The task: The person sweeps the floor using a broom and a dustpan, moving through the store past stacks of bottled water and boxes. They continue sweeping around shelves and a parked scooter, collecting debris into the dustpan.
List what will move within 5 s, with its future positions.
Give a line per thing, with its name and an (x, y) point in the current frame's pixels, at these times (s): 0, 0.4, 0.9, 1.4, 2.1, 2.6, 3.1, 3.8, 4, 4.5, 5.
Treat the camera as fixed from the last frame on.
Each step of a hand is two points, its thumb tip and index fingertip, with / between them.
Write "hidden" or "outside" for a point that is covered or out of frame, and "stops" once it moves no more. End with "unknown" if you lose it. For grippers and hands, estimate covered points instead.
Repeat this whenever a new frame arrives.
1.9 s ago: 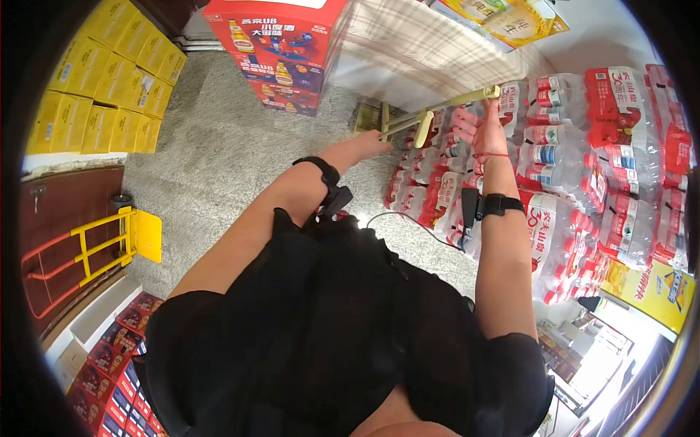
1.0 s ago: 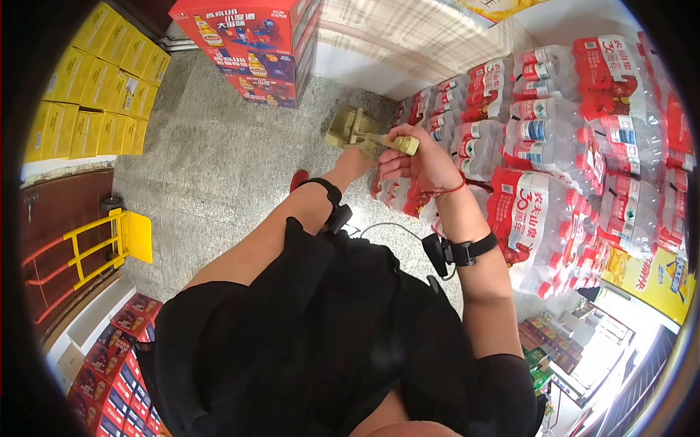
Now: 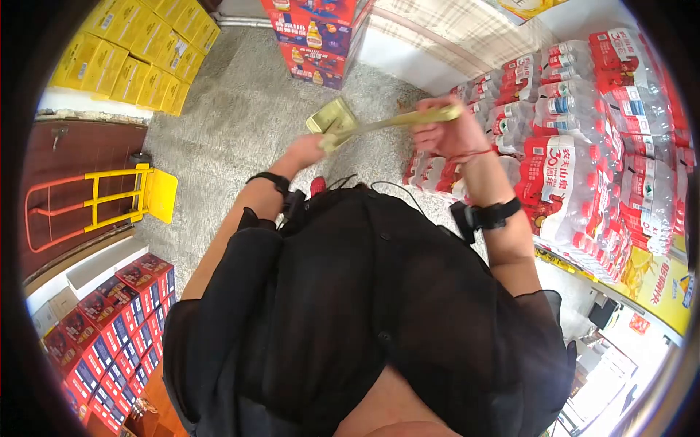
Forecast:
pale green long-handled dustpan: (330, 122) (301, 138) (292, 133) (310, 117) (317, 124) (315, 128) (310, 134) (310, 140) (303, 144) (283, 159) (277, 168)
pale green broom: (381, 123) (373, 125) (399, 116) (434, 102) (374, 135) (409, 93) (384, 114) (400, 105) (407, 111) (332, 152) (350, 165)
left hand: (327, 154)/(324, 146) (263, 163)/(262, 157) (256, 166)/(256, 161) (272, 152)/(269, 145) (287, 155)/(281, 145) (284, 165)/(276, 154) (280, 170)/(269, 162) (282, 173)/(274, 168) (277, 179)/(271, 173) (263, 186)/(259, 180) (258, 192)/(254, 185)
right hand: (441, 98)/(428, 110) (415, 138)/(408, 139) (429, 149)/(433, 138) (443, 128)/(444, 128) (413, 168)/(408, 157) (425, 123)/(424, 119) (405, 147)/(404, 138) (438, 130)/(430, 125) (421, 129)/(423, 129) (351, 177)/(352, 173) (388, 201)/(390, 187)

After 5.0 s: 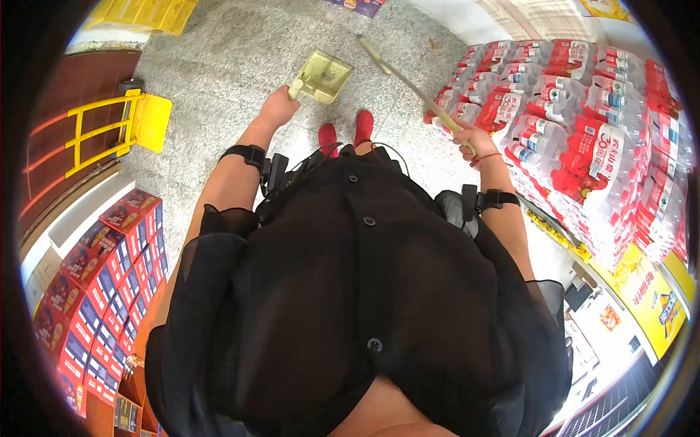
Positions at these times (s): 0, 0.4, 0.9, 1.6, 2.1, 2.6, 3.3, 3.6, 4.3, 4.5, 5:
pale green long-handled dustpan: (322, 78) (326, 84) (338, 84) (321, 95) (289, 93) (217, 94) (189, 107) (186, 93) (201, 34) (204, 27) (201, 11)
pale green broom: (416, 88) (444, 104) (408, 104) (447, 84) (344, 91) (311, 45) (210, 91) (220, 47) outside outside outside
left hand: (295, 102)/(288, 95) (293, 111)/(287, 101) (299, 118)/(293, 110) (282, 122)/(273, 112) (257, 122)/(253, 114) (199, 129)/(198, 121) (177, 134)/(175, 129) (174, 126)/(173, 122) (186, 64)/(185, 65) (186, 57)/(184, 58) (186, 35)/(183, 36)
right hand: (456, 135)/(453, 121) (454, 131)/(456, 129) (441, 141)/(437, 134) (449, 119)/(450, 116) (384, 117)/(380, 109) (343, 63)/(347, 55) (240, 89)/(241, 86) (259, 43)/(265, 36) outside outside outside

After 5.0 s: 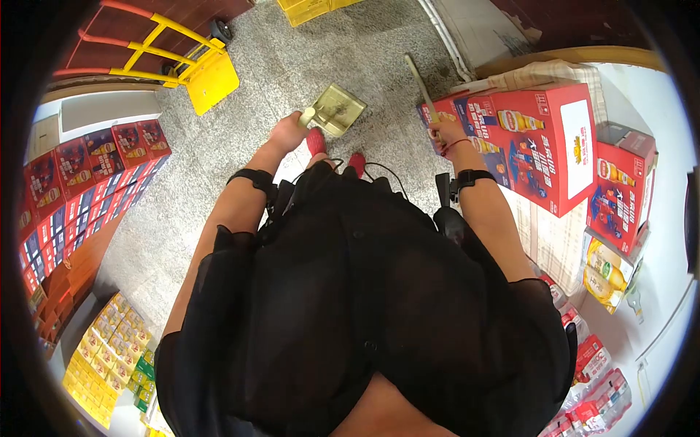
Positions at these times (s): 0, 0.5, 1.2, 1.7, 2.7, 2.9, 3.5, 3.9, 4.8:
pale green long-handled dustpan: (334, 111) (315, 84) (306, 66) (335, 54) (348, 49) (344, 47) (314, 60) (308, 62) (253, 87)
pale green broom: (424, 94) (369, 97) (406, 72) (396, 64) (405, 57) (411, 28) (385, 18) (360, 40) (293, 55)
left hand: (305, 129)/(302, 119) (294, 101)/(292, 95) (266, 88)/(265, 81) (295, 70)/(292, 65) (310, 68)/(305, 62) (303, 76)/(297, 71) (283, 98)/(277, 95) (283, 92)/(277, 91) (240, 122)/(236, 120)
right hand: (428, 126)/(431, 123) (402, 135)/(402, 121) (407, 110)/(411, 108) (436, 106)/(432, 95) (445, 85)/(438, 78) (449, 58)/(444, 55) (406, 43)/(403, 38) (411, 51)/(395, 46) (334, 55)/(328, 52)

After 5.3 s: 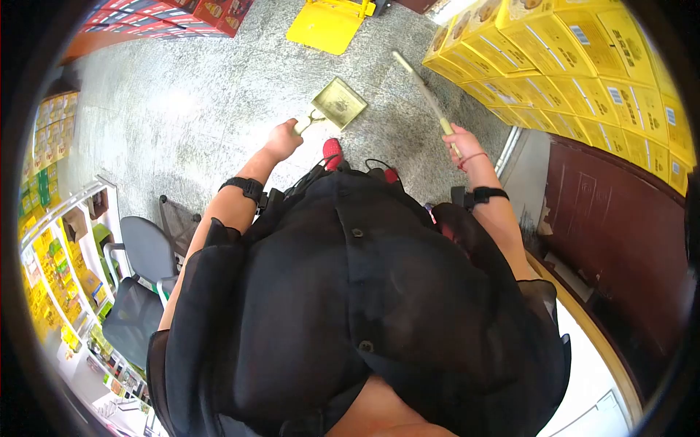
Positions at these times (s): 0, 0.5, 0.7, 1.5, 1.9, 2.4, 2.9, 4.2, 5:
pale green long-handled dustpan: (336, 105) (311, 96) (310, 92) (324, 62) (324, 58) (295, 61) (255, 70) (196, 95) (188, 70)
pale green broom: (428, 96) (370, 105) (366, 101) (408, 26) (386, 41) outside (285, 41) (215, 47) (209, 6)
left hand: (300, 138)/(297, 126) (277, 130)/(273, 116) (278, 127)/(274, 112) (290, 107)/(279, 98) (296, 95)/(284, 88) (275, 100)/(262, 96) (235, 100)/(228, 95) (188, 136)/(184, 135) (179, 110)/(177, 114)
right hand: (443, 139)/(445, 123) (404, 146)/(402, 126) (414, 140)/(410, 123) (436, 62)/(430, 53) (443, 55)/(426, 47) (385, 14)/(380, 10) (328, 36)/(323, 34) (246, 30)/(246, 32) (232, 1)/(232, 3)

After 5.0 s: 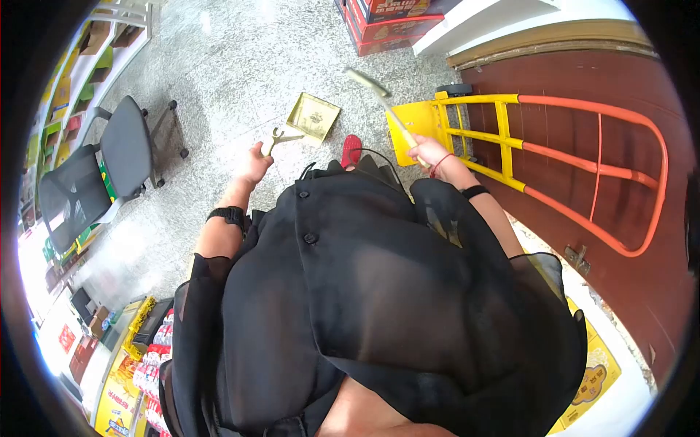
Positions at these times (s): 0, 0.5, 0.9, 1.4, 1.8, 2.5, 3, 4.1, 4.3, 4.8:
pale green long-handled dustpan: (310, 120) (312, 114) (308, 113) (277, 102) (239, 85) (205, 83) (204, 63) (210, 7) (203, 2) outside
pale green broom: (392, 113) (402, 107) (428, 86) (327, 104) (303, 46) (229, 72) (255, 3) outside outside outside
left hand: (270, 159)/(263, 147) (271, 151)/(265, 139) (267, 143)/(264, 138) (246, 129)/(240, 115) (206, 121)/(202, 108) (183, 117)/(181, 106) (177, 102)/(176, 96) (183, 34)/(181, 31) (178, 25)/(178, 23) (156, 16)/(160, 14)
right hand: (408, 155)/(404, 143) (445, 148)/(438, 134) (443, 119)/(443, 116) (371, 131)/(368, 122) (331, 69)/(336, 60) (254, 76)/(260, 71) (273, 11)/(279, 9) outside outside outside

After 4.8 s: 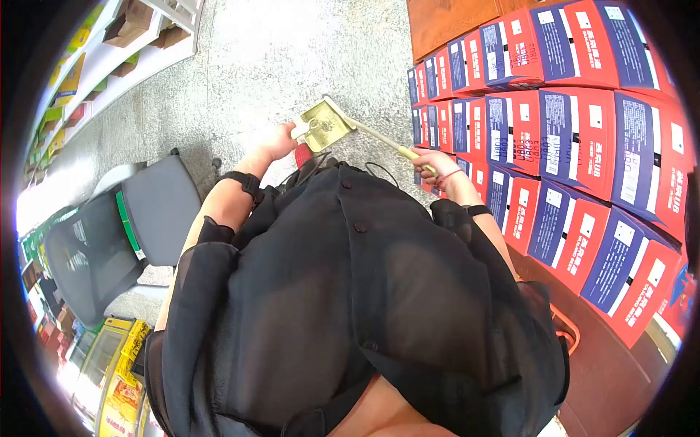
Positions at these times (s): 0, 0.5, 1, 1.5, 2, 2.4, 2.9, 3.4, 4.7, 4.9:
pale green long-handled dustpan: (322, 127) (292, 101) (290, 96) (297, 80) (320, 35) (328, 15) outside outside outside outside
pale green broom: (376, 134) (404, 102) (341, 99) (368, 62) (402, 18) (379, 2) outside outside outside outside
left hand: (292, 142)/(292, 133) (260, 127)/(260, 116) (258, 117)/(256, 105) (265, 95)/(263, 86) (282, 55)/(280, 50) (300, 27)/(292, 21) (302, 3)/outside outside outside outside
right hand: (415, 162)/(410, 151) (412, 123)/(413, 121) (366, 132)/(364, 127) (399, 75)/(399, 75) (409, 39)/(412, 39) (408, 19)/(401, 19) (436, 2)/(437, 4) outside outside outside

